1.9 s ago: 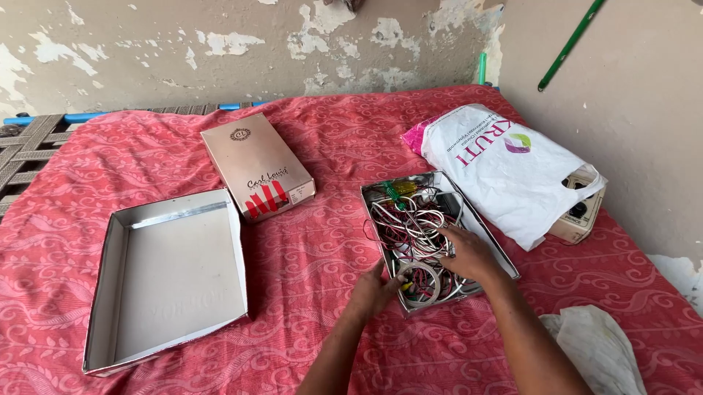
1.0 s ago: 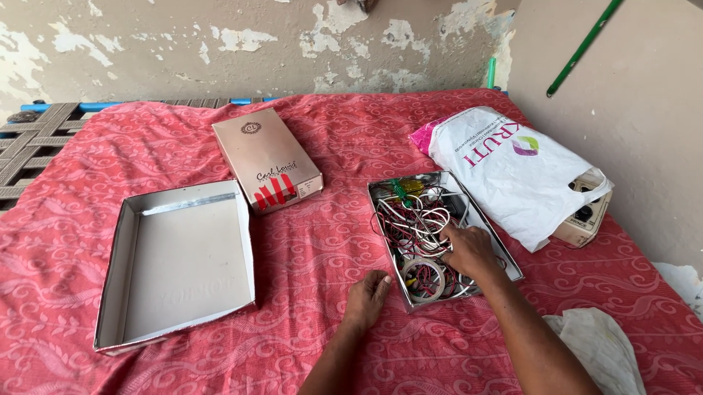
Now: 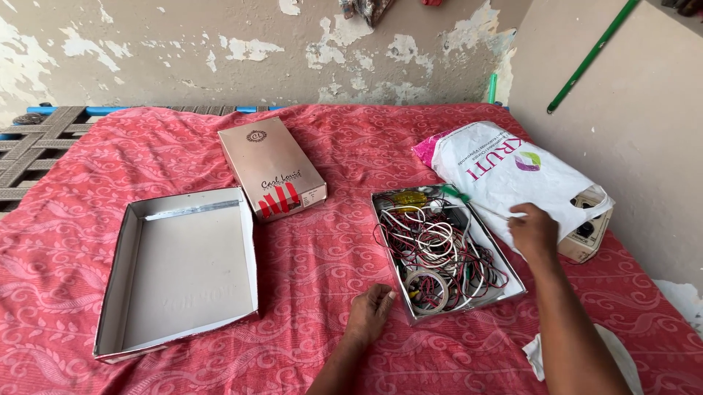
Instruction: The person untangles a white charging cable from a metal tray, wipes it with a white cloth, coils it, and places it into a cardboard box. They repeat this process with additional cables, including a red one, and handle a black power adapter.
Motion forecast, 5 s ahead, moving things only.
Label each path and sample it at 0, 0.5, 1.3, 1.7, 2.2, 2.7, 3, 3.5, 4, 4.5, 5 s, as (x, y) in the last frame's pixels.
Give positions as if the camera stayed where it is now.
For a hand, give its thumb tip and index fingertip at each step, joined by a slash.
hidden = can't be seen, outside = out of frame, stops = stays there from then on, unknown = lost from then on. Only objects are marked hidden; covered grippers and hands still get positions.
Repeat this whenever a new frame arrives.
thick white charging cable: (437, 241) (437, 241) (450, 254) (475, 210) (562, 130) (429, 174) (355, 198) (305, 275) (309, 281) (303, 282) (304, 284)
thin white cable: hidden hidden hidden hidden (458, 145) (393, 211) (348, 257) (358, 246) (354, 237) (348, 232) (361, 243)
tangle of red and black wires: (439, 250) (439, 250) (435, 249) (444, 221) (492, 173) (443, 222) (408, 258) (382, 267) (406, 251) (416, 249) (437, 235)
green-handled screwdriver: (464, 199) (466, 213) (462, 210) (462, 210) hidden hidden hidden hidden hidden hidden hidden
left hand: (393, 294)/(389, 291) (394, 295)/(390, 292) (392, 296)/(389, 293) (387, 289)/(387, 289) (384, 286)/(385, 288) (404, 243)/(374, 214) (387, 226)/(359, 197) (315, 283)/(302, 282) (308, 293)/(295, 287) stops
right hand: (510, 220)/(510, 213) (491, 261)/(489, 255) (468, 235)/(469, 231) (524, 161)/(526, 155) (627, 55)/(633, 56) unknown

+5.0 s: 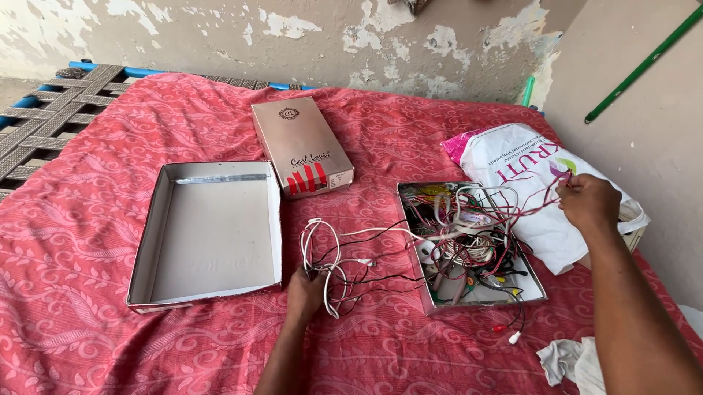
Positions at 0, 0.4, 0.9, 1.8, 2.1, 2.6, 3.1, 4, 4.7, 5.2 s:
thick white charging cable: (326, 263) (323, 265) (321, 267) (328, 272) (333, 267) (336, 269) (353, 284) (343, 269) (335, 235) (332, 264)
thin white cable: (384, 230) (376, 215) (391, 234) (385, 234) (387, 234) (391, 233) (392, 231) (384, 239) stops
tangle of red and black wires: (467, 230) (463, 236) (461, 232) (464, 229) (475, 228) (498, 222) (489, 223) (513, 223) stops
left hand: (325, 271)/(312, 266) (322, 267)/(317, 273) (313, 261)/(318, 274) (310, 259)/(321, 272) (310, 260)/(317, 271) (315, 259)/(322, 272) (331, 270)/(327, 278) (323, 226)/(334, 227) (315, 195)/(330, 193) (304, 223)/(308, 231)
right hand: (553, 191)/(561, 184) (417, 247)/(408, 220) (522, 196)/(519, 187) (412, 256)/(414, 256) (548, 188)/(548, 191) (406, 277)/(402, 255) (529, 202)/(518, 199) (421, 243)/(414, 228) (404, 268)/(408, 263) (455, 235)/(453, 232)

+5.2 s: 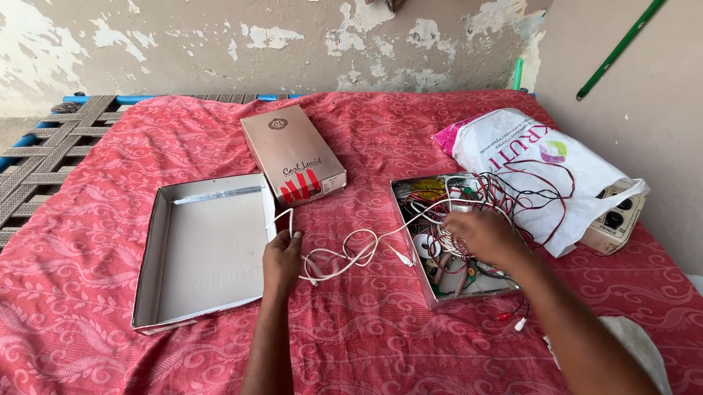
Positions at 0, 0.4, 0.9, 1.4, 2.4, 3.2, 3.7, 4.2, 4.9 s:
thick white charging cable: (330, 269) (318, 226) (342, 229) (315, 237) (316, 159) (349, 293) (349, 293) (354, 299) (337, 277)
white cloth: (626, 349) (626, 349) (626, 349) (626, 349) (626, 349) (626, 349) (601, 339) (403, 267) (395, 252)
left hand: (299, 230)/(304, 238) (261, 231)/(269, 235) (285, 220)/(292, 225) (244, 221)/(251, 224) (128, 93)/(146, 103) (335, 213)/(342, 213) (344, 228)/(351, 230) (358, 245)/(360, 246) (318, 220)/(320, 224)
right hand: (449, 228)/(447, 224) (597, 171)/(598, 173) (431, 234)/(432, 211) (488, 215)/(475, 212) (442, 226)/(439, 233) (469, 271)/(474, 242) (614, 324)/(627, 309) (377, 251)/(368, 216) (406, 221)/(392, 228)

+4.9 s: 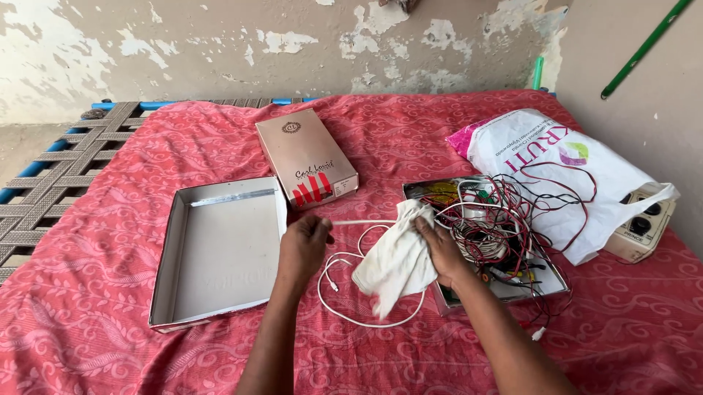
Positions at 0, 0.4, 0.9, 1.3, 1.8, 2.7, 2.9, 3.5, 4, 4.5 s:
thick white charging cable: (346, 280) (365, 297) (366, 284) (359, 286) (360, 285) (361, 285) (361, 286) (360, 282) (357, 284) (361, 280)
white cloth: (398, 258) (402, 247) (439, 228) (396, 254) (413, 241) (412, 257) (415, 256) (408, 247) (396, 266) (387, 285)
left hand: (327, 223)/(329, 227) (375, 242)/(381, 226) (363, 233)/(369, 236) (378, 266)/(381, 264) (384, 267)/(385, 267) (390, 283)/(393, 284) (391, 282)/(393, 284) (377, 256)/(380, 260) (370, 255)/(374, 259) (379, 212)/(377, 222)
right hand: (416, 223)/(402, 231) (402, 224)/(396, 226) (452, 211)/(437, 212) (392, 230)/(384, 222) (418, 217)/(411, 212) (401, 239)/(393, 230) (403, 230)/(401, 230) (421, 227)/(403, 219) (386, 256)/(385, 241) (368, 284)/(363, 269)

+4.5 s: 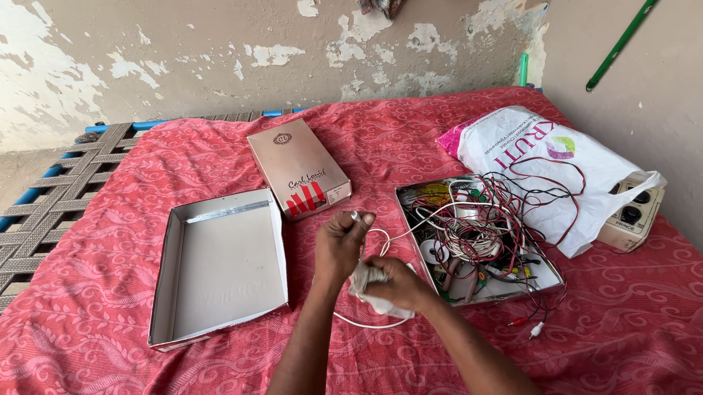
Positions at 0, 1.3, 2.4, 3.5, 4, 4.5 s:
thick white charging cable: (357, 285) (333, 209) (287, 226) (270, 247) (258, 241) (268, 241)
white cloth: (379, 290) (438, 266) (394, 269) (411, 251) (447, 247) (430, 241)
left hand: (371, 217)/(369, 227) (205, 182)/(209, 193) (323, 255)/(326, 240) (349, 238)/(355, 241) (321, 231)/(327, 234) (335, 229)/(341, 232)
right hand: (364, 290)/(359, 275) (435, 256)/(433, 249) (387, 265)/(382, 257) (427, 236)/(415, 236) (486, 236)/(485, 222) (437, 244)/(433, 230)

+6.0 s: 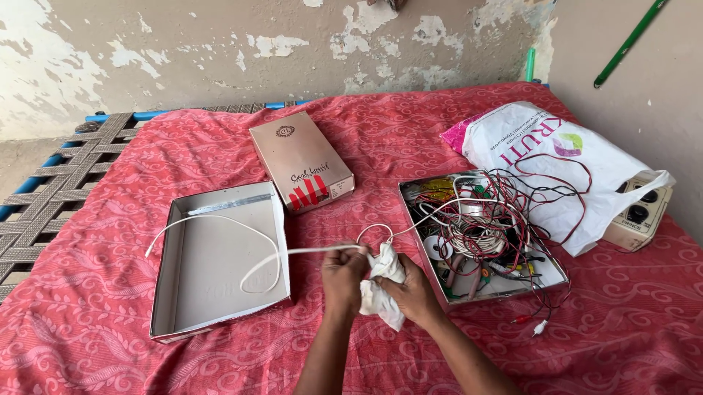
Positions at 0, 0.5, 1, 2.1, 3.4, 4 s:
thick white charging cable: (269, 250) (258, 234) (282, 253) (409, 245) (368, 242) (372, 265)
white cloth: (383, 285) (433, 321) (433, 327) stops
left hand: (362, 247)/(356, 245) (335, 241)/(341, 236) (383, 273)/(380, 287) (336, 236)/(355, 247) (335, 236)/(343, 238) (364, 241)/(371, 255)
right hand: (380, 281)/(380, 265) (426, 315)/(427, 293) (382, 285)/(373, 258) (399, 235)/(398, 240) (437, 251)/(440, 250) (368, 248)/(373, 238)

